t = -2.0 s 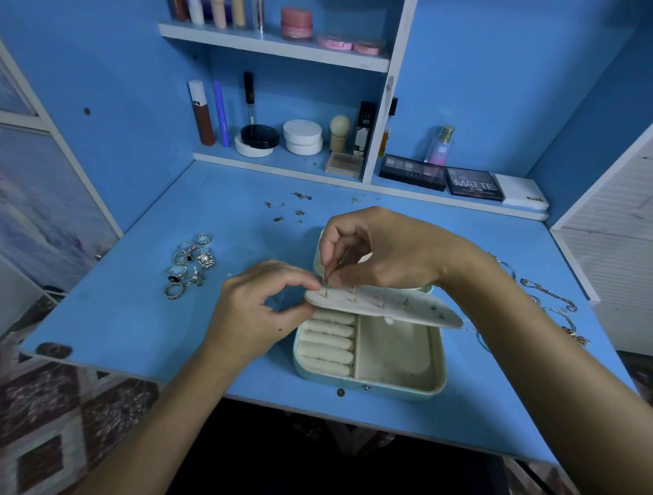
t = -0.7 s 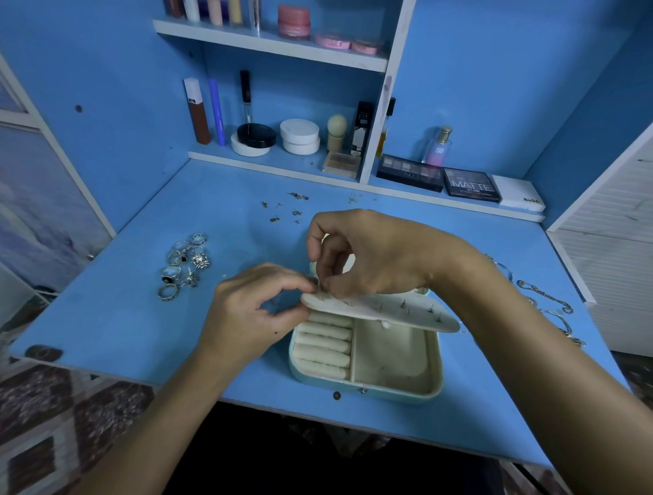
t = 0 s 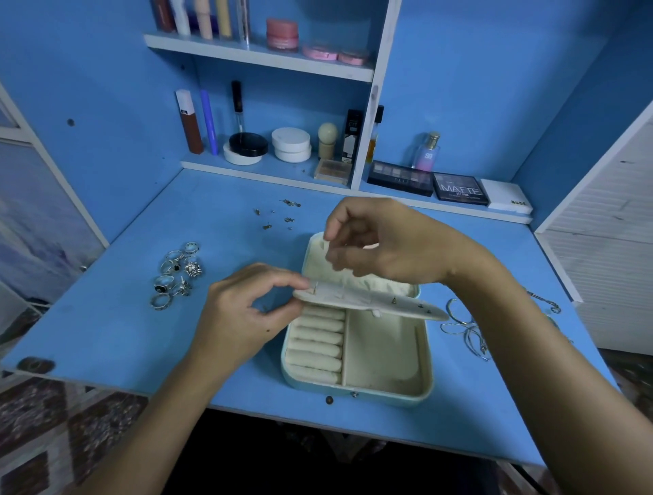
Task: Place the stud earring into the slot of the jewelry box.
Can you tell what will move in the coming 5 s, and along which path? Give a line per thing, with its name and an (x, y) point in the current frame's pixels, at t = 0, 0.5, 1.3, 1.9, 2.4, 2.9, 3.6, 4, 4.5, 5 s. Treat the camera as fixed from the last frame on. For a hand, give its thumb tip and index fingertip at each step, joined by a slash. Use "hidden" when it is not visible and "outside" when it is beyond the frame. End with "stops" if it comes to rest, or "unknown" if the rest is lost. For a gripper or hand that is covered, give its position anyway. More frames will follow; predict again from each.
cream earring panel of the jewelry box: (369, 300) (372, 260) (362, 259) stops
small gold stud earring: (289, 219) (289, 219) (289, 219) (289, 219) (289, 219) (289, 219) (291, 219) (273, 201) (305, 219) (325, 249)
left hand: (299, 291)/(302, 282) (319, 253)/(314, 245) (319, 245)/(323, 240) (294, 224)/(297, 228) (269, 225)/(266, 216) (276, 222)/(274, 213) (285, 215)/(287, 215) (267, 200)/(267, 201) (297, 223)/(300, 210) (317, 256)/(327, 242)
right hand: (330, 255)/(330, 243) (437, 211)/(430, 216) (424, 245)/(410, 241) stops

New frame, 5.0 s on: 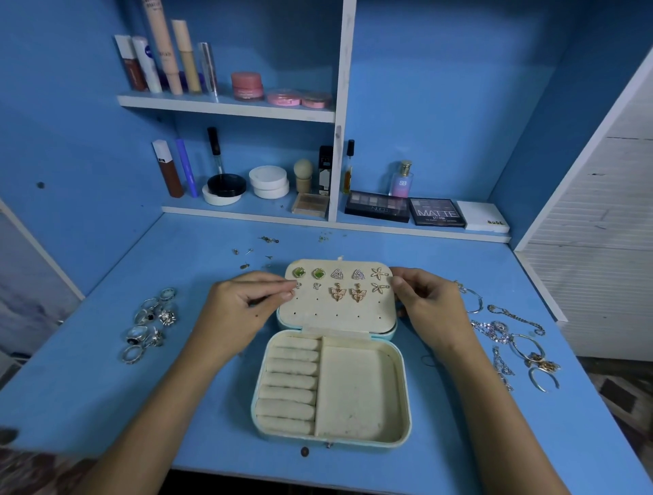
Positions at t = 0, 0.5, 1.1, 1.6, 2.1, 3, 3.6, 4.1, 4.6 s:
left hand: (290, 295)/(297, 281) (291, 300)/(296, 286) (296, 303)/(295, 293) (299, 297)/(301, 287) (293, 289)/(290, 259) (292, 294)/(295, 270) stops
right hand: (395, 276)/(385, 271) (395, 276)/(385, 272) (395, 277)/(385, 273) (395, 277)/(385, 272) (396, 276)/(386, 272) (386, 244)/(377, 248) (334, 237)/(333, 236) (333, 233)/(331, 238) (340, 229)/(339, 238)

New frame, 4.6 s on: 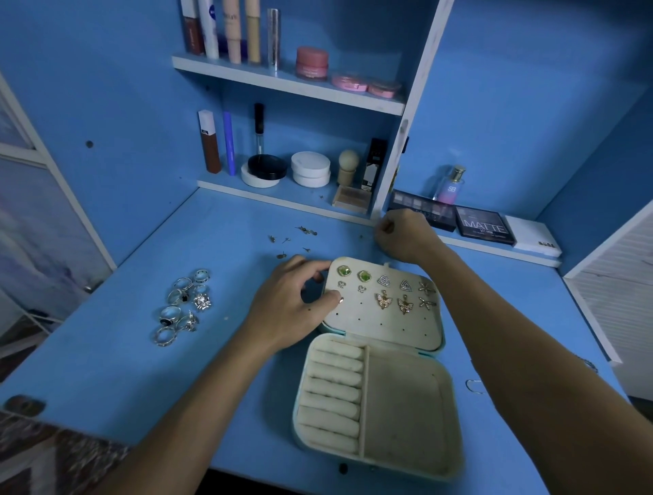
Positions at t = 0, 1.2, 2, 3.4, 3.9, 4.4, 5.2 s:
cream earring panel of the jewelry box: (384, 303) (399, 326) (389, 367) (389, 370) (389, 373) (391, 368) (391, 298)
tiny earring back: (377, 231) (409, 251) (338, 327) (332, 338) (333, 345) (334, 337) hidden
left hand: (336, 293)/(339, 268) (342, 323)/(326, 312) (319, 344)/(318, 338) (318, 340)/(314, 338) (322, 342)/(312, 341) (320, 340)/(315, 338) (342, 306)/(334, 291)
right hand: (383, 230)/(382, 239) (417, 256)/(411, 259) (343, 326)/(344, 308) (335, 338)/(337, 322) (336, 341)/(332, 327) (339, 335)/(337, 320) (454, 272)/(443, 279)

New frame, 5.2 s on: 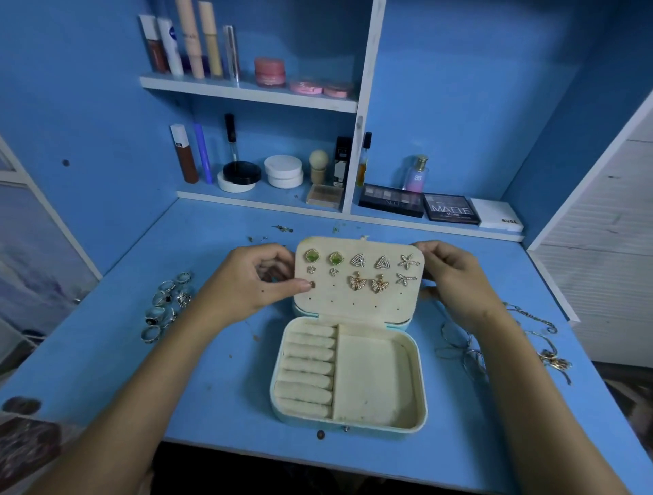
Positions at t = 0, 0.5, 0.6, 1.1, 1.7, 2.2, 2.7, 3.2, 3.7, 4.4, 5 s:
small gold stud earring: (281, 228) (281, 228) (281, 228) hidden hidden (284, 225) (294, 208) (312, 218) (337, 265) (337, 283) (335, 288)
left hand: (311, 289)/(303, 276) (307, 281)/(309, 269) (307, 281)/(309, 271) (290, 239)/(290, 240) (287, 224)/(284, 218) (289, 224)/(288, 225) (287, 208)/(294, 210) (308, 223)/(311, 216) (335, 272)/(341, 256) (336, 290)/(341, 274) (338, 298)/(339, 276)
right hand: (416, 250)/(405, 257) (413, 261)/(397, 263) (411, 263)/(398, 262) stops

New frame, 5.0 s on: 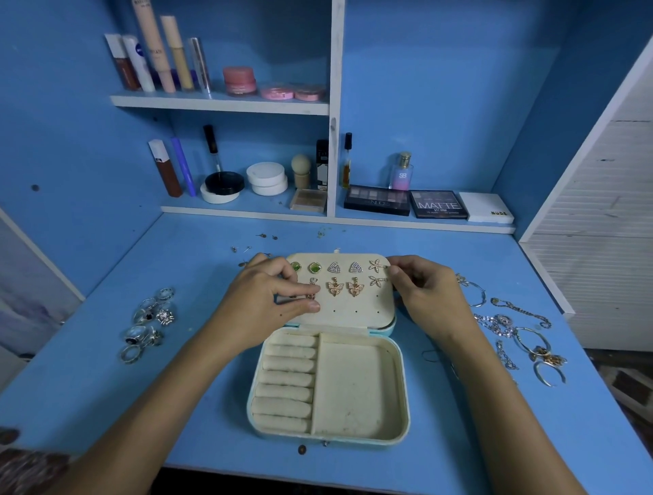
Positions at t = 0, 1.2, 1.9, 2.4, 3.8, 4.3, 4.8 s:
cream earring panel of the jewelry box: (335, 290) (335, 290) (335, 290) (335, 290) (335, 288) (336, 337) (337, 339)
tiny earring back: hidden hidden hidden (325, 228) (373, 217) (339, 258) (322, 282)
left hand: (318, 306)/(320, 282) (310, 291)/(299, 253) (310, 291)/(301, 252) (309, 291)/(300, 253) (309, 295)/(286, 251) (301, 342)/(283, 305) (306, 343)/(286, 307)
right hand: (390, 265)/(381, 264) (391, 265)/(381, 270) (343, 227)/(339, 228) (331, 224)/(327, 230) (380, 224)/(376, 222) (349, 262)/(343, 263) (332, 284)/(326, 287)

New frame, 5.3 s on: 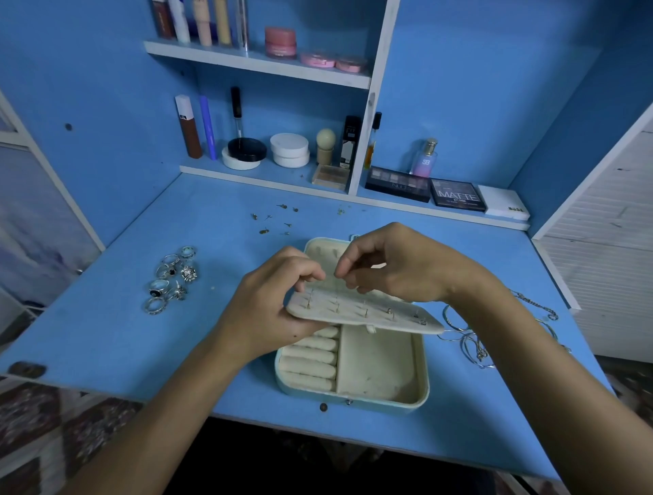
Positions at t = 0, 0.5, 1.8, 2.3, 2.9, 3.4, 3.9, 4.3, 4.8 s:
cream earring panel of the jewelry box: (364, 310) (364, 310) (364, 311) (364, 311) (364, 313) (364, 311) (365, 310) (369, 275) (359, 259)
small gold stud earring: hidden hidden hidden hidden hidden hidden hidden (315, 276) (317, 261)
tiny earring back: (338, 277) (339, 279) (336, 293) (335, 292) (336, 298) (337, 296) hidden hidden hidden
left hand: (335, 307)/(319, 271) (333, 307)/(320, 270) (334, 306)/(322, 270) (336, 304)/(323, 269) (328, 303)/(322, 273) (336, 304)/(321, 272) (331, 300)/(318, 269) (335, 280)/(322, 246) (337, 261)/(317, 210)
right hand: (354, 280)/(340, 278) (348, 275)/(338, 280) (341, 295)/(333, 278) (343, 292)/(330, 277) (344, 298)/(330, 277) (343, 297)/(328, 273) (343, 291)/(329, 270) (416, 219)/(403, 230) (437, 227)/(411, 241)

